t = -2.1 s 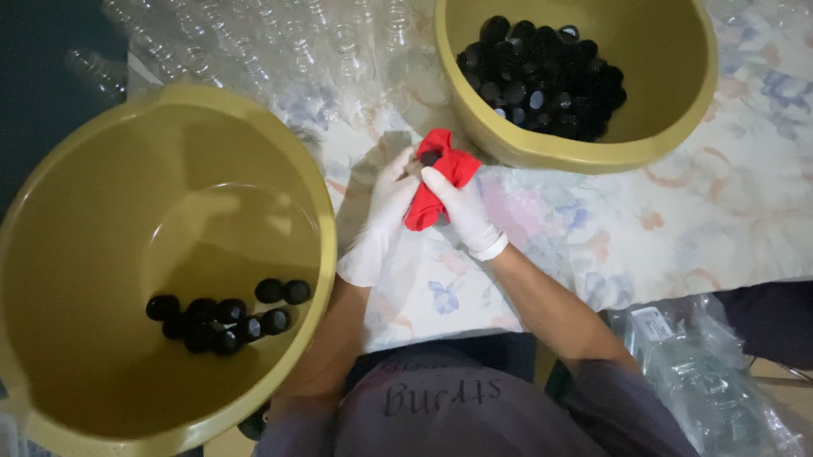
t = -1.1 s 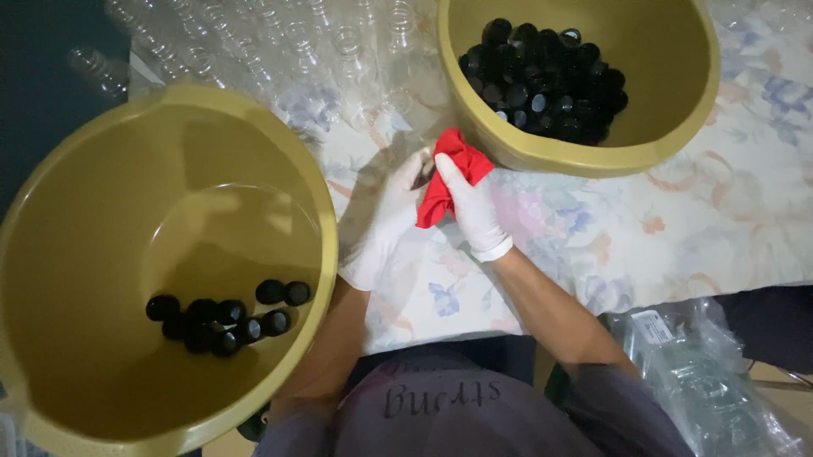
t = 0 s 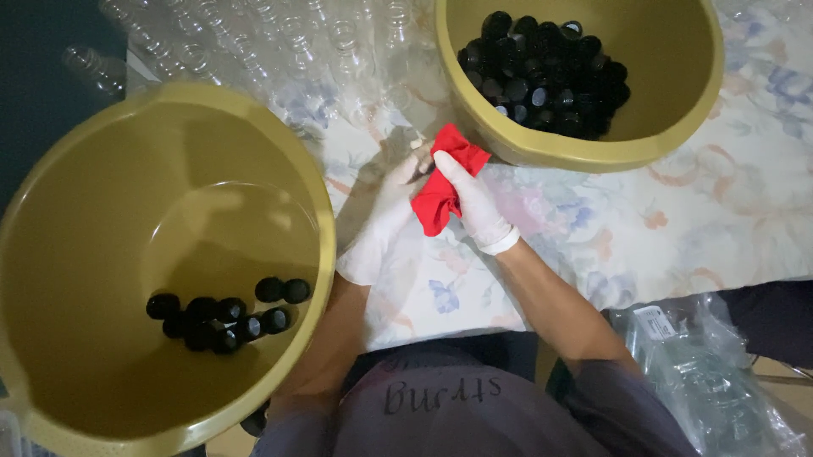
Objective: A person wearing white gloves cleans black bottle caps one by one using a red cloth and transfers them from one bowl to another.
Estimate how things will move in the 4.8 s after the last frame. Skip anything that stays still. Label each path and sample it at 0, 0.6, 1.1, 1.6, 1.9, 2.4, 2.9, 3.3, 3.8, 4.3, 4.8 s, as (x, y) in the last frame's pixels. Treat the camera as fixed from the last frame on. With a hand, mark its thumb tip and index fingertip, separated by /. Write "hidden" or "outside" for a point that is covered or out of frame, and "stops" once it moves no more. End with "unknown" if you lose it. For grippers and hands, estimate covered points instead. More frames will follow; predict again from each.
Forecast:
red cloth: (448, 176) (452, 175) (459, 169) (458, 170) (452, 174) (451, 170) (445, 170) (440, 168) (460, 158) (459, 165) (467, 157)
black bottle cap: hidden hidden (436, 175) (430, 166) (429, 162) (432, 166) (424, 163) (386, 146) (426, 159) (435, 165) (440, 152)
left hand: (438, 170)/(437, 145) (440, 179)/(435, 137) (441, 174)/(437, 138) (438, 161)/(439, 157) (436, 161)/(434, 153) (419, 150)/(438, 151) (417, 144)/(429, 147) (369, 116)/(400, 132) (434, 142)/(434, 140) (438, 169)/(455, 140) (418, 149)/(424, 129)
right hand: (416, 139)/(418, 161) (442, 145)/(440, 160) (437, 152)/(433, 159) (435, 166)/(435, 164) (400, 176)/(428, 190) (422, 163)/(423, 158) (419, 169)/(425, 173) (424, 178)/(426, 180) (431, 157)/(440, 144) (451, 151)/(441, 148) (450, 159)/(443, 138)

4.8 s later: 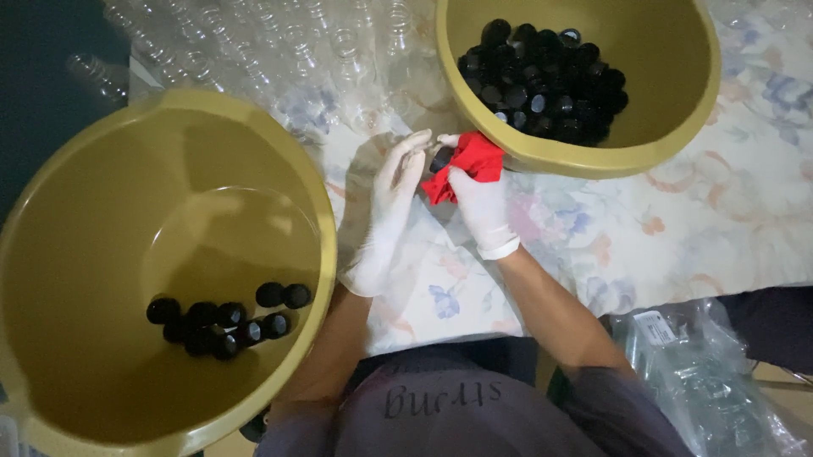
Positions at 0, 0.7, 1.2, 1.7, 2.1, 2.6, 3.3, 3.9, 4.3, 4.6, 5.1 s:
red cloth: (467, 164) (471, 165) (475, 165) (472, 165) (463, 165) (445, 172) (411, 178) (422, 182) stops
left hand: (419, 155)/(425, 136) (442, 164)/(440, 151) (448, 166)/(446, 146) (444, 180)/(446, 145) (441, 177)/(445, 145) (442, 167)/(427, 133) (509, 157)/(533, 116) (460, 393)/(482, 370) (259, 395)/(286, 337) (59, 317)/(13, 274) (24, 337)/outside
right hand: (450, 165)/(443, 145) (441, 164)/(453, 142) (442, 155)/(465, 127) (439, 158)/(449, 137) (431, 151)/(438, 156) (428, 172)/(429, 183) (431, 169)/(438, 168) (423, 173)/(423, 168) stops

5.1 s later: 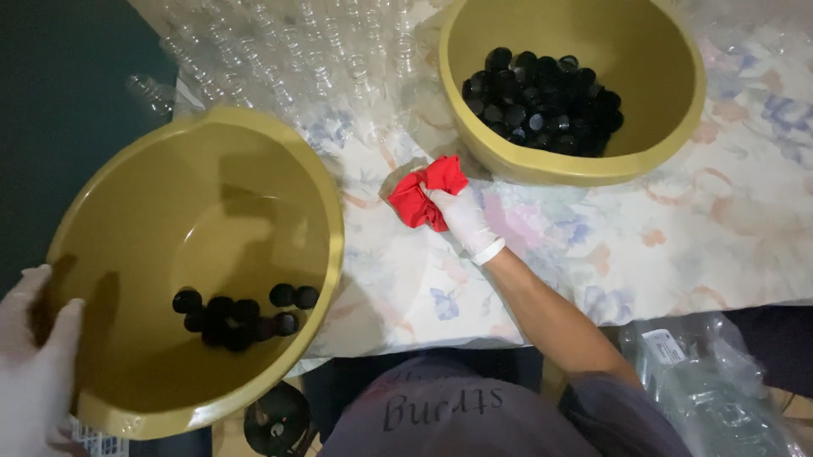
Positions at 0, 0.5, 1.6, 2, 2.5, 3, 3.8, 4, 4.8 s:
red cloth: (424, 192) (424, 192) (423, 192) (426, 186) (462, 170) (433, 177) (444, 182) stops
black bottle cap: (282, 294) (282, 294) (238, 354) (442, 268) (434, 159) (418, 165) hidden hidden (429, 170)
left hand: (75, 305)/(41, 268) (310, 311)/(312, 273) (264, 339)/(289, 314) (444, 268)/(448, 244) (416, 149)/(430, 142) (410, 161)/(413, 155) (436, 166)/(435, 153) (443, 173)/(438, 159) (425, 163)/(427, 151)
right hand: (425, 185)/(423, 180) (417, 190)/(424, 188) (426, 187)/(426, 187) (419, 182)/(430, 180) (439, 145)/(442, 143) (412, 182)/(413, 171) (429, 151)/(428, 153) (434, 146)/(435, 156) (437, 147)/(435, 161)

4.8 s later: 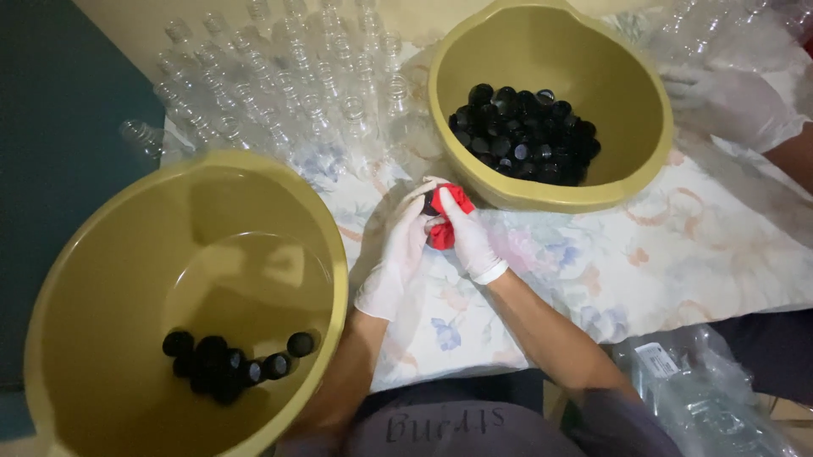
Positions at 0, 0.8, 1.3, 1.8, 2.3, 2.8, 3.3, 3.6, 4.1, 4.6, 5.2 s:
red cloth: (447, 216) (450, 219) (452, 212) (446, 215) (443, 208) (444, 208) (445, 214) (444, 214) (445, 216) (434, 232) (426, 230)
left hand: (424, 197)/(426, 185) (442, 209)/(438, 183) (446, 228)/(446, 181) (436, 228)/(450, 182) (437, 208)/(434, 186) (435, 205)/(438, 203) (441, 211)/(441, 209) (444, 212)/(441, 209) (432, 208)/(440, 206) (413, 193)/(428, 192) (414, 189)/(416, 183)
right hand: (436, 182)/(434, 194) (433, 187)/(438, 190) (441, 193)/(443, 190) (435, 196)/(433, 201) (440, 179)/(441, 182) (439, 176)/(443, 183) (445, 178)/(437, 184) (438, 180)/(440, 186) (439, 183)/(439, 186) (417, 209)/(426, 213) (411, 223)/(414, 202)

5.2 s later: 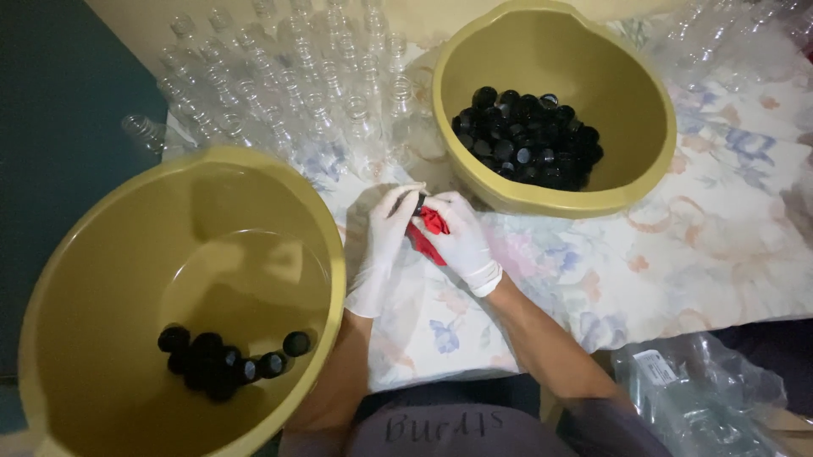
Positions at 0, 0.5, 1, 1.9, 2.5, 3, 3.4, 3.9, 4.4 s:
red cloth: (429, 232) (435, 229) (426, 226) (444, 229) stops
black bottle cap: (418, 203) (412, 206) (419, 206) (435, 205) (438, 200) (427, 211) (434, 203) stops
left hand: (418, 191)/(421, 184) (409, 192)/(417, 190) (413, 209)/(423, 206) (428, 198)/(432, 192) (425, 202)/(432, 180) (424, 199)/(426, 202) (437, 202)/(436, 195) (424, 202)/(432, 186) (425, 200)/(427, 194)
right hand: (414, 224)/(418, 203) (434, 203)/(441, 190) (427, 209)/(424, 196) (437, 218)/(445, 190) (448, 204)/(446, 183) (436, 222)/(436, 190) (441, 214)/(442, 181) (442, 203)/(443, 184) (437, 217)/(440, 181)

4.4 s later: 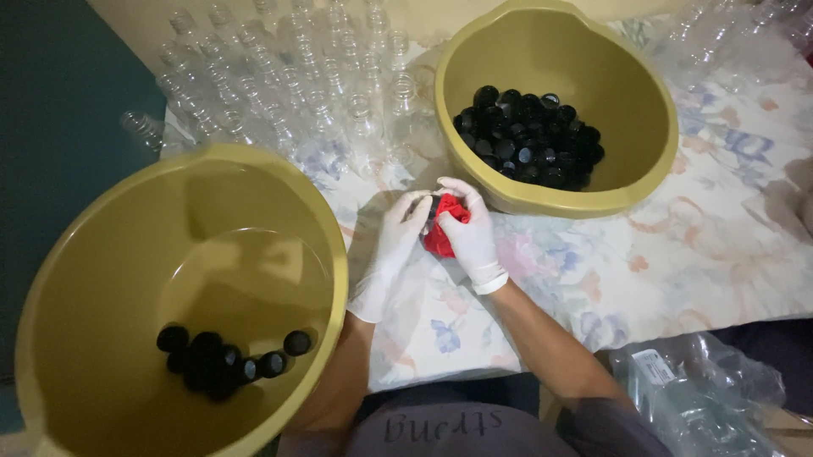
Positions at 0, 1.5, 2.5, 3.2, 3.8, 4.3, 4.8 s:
right hand: (439, 217)/(442, 182) (447, 206)/(446, 185) (444, 210)/(442, 184) (443, 207)/(444, 181) (440, 203)/(446, 180) (432, 212)/(444, 199) (435, 223)/(445, 178)

